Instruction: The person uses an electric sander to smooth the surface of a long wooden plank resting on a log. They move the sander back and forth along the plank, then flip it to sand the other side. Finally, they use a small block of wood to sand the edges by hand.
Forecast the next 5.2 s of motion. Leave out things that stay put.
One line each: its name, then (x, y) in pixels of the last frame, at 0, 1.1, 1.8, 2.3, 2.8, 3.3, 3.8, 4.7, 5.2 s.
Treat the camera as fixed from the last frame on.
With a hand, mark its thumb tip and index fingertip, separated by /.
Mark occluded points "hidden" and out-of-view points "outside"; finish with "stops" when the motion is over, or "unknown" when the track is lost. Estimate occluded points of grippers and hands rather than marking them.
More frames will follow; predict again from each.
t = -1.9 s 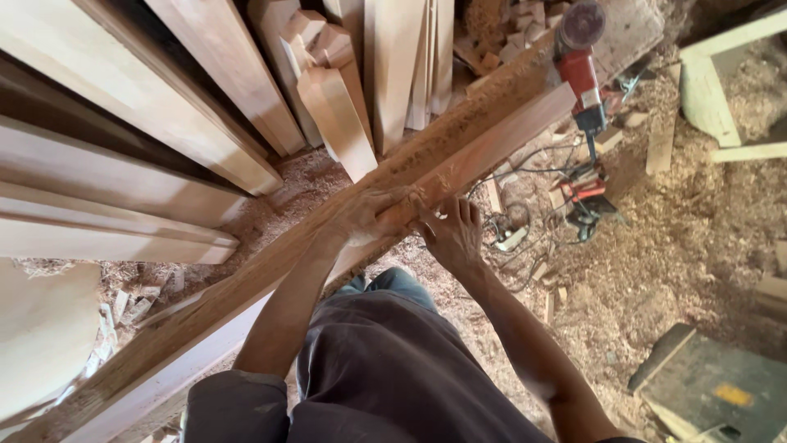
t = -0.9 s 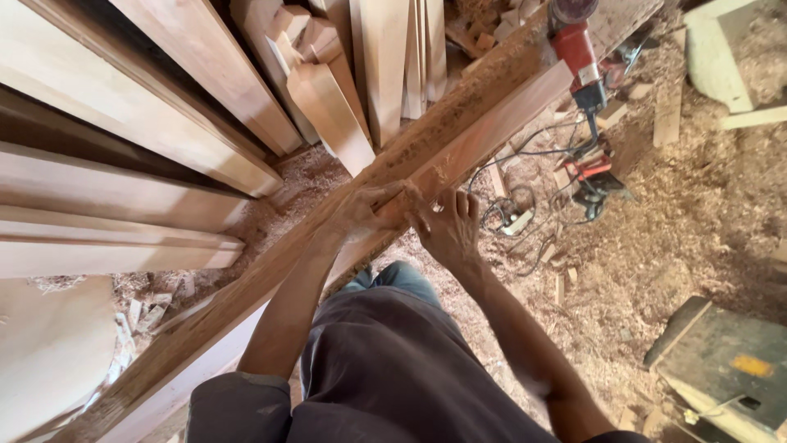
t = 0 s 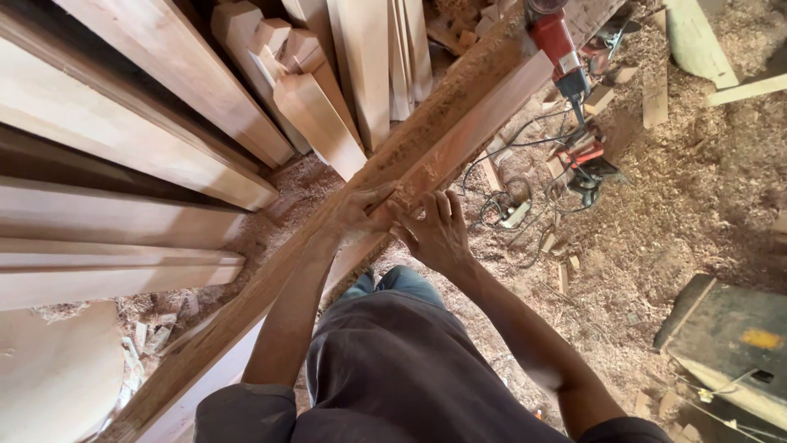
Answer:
right hand: (395, 229)/(393, 205) (406, 210)/(403, 189) (401, 213)/(397, 193) (405, 214)/(401, 195) (406, 208)/(403, 189) (413, 217)/(398, 180) (410, 215)/(402, 182) (410, 212)/(411, 203) (400, 210)/(399, 187)

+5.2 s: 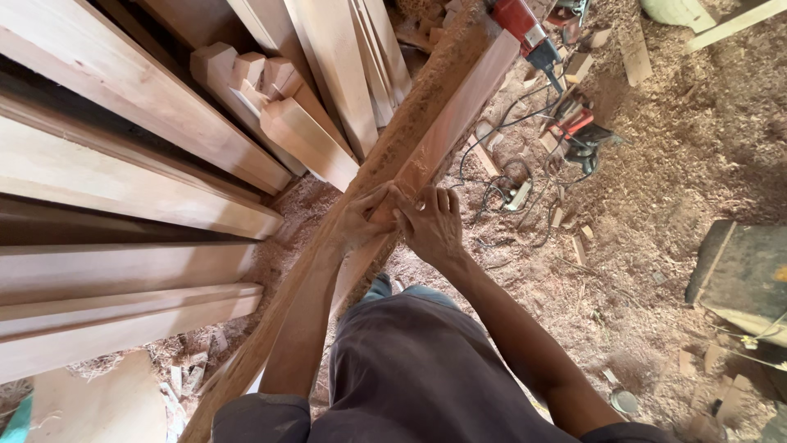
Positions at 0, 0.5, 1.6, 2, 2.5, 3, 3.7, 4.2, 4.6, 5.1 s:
right hand: (398, 212)/(394, 190) (404, 198)/(394, 186) (406, 201)/(392, 186) (398, 215)/(392, 195) (401, 213)/(394, 192) (399, 215)/(390, 194) (405, 218)/(401, 209) (403, 215)/(404, 208) (392, 221)/(387, 198) (396, 213)/(392, 192)

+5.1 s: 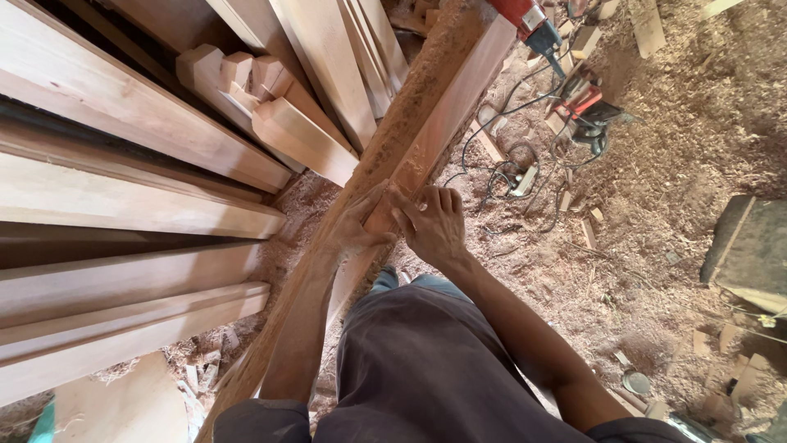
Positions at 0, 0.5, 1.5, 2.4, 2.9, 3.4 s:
right hand: (396, 213)/(391, 191) (395, 210)/(393, 184) (391, 215)/(388, 194) (394, 215)/(387, 193) (408, 217)/(402, 204) (409, 208)/(406, 183)

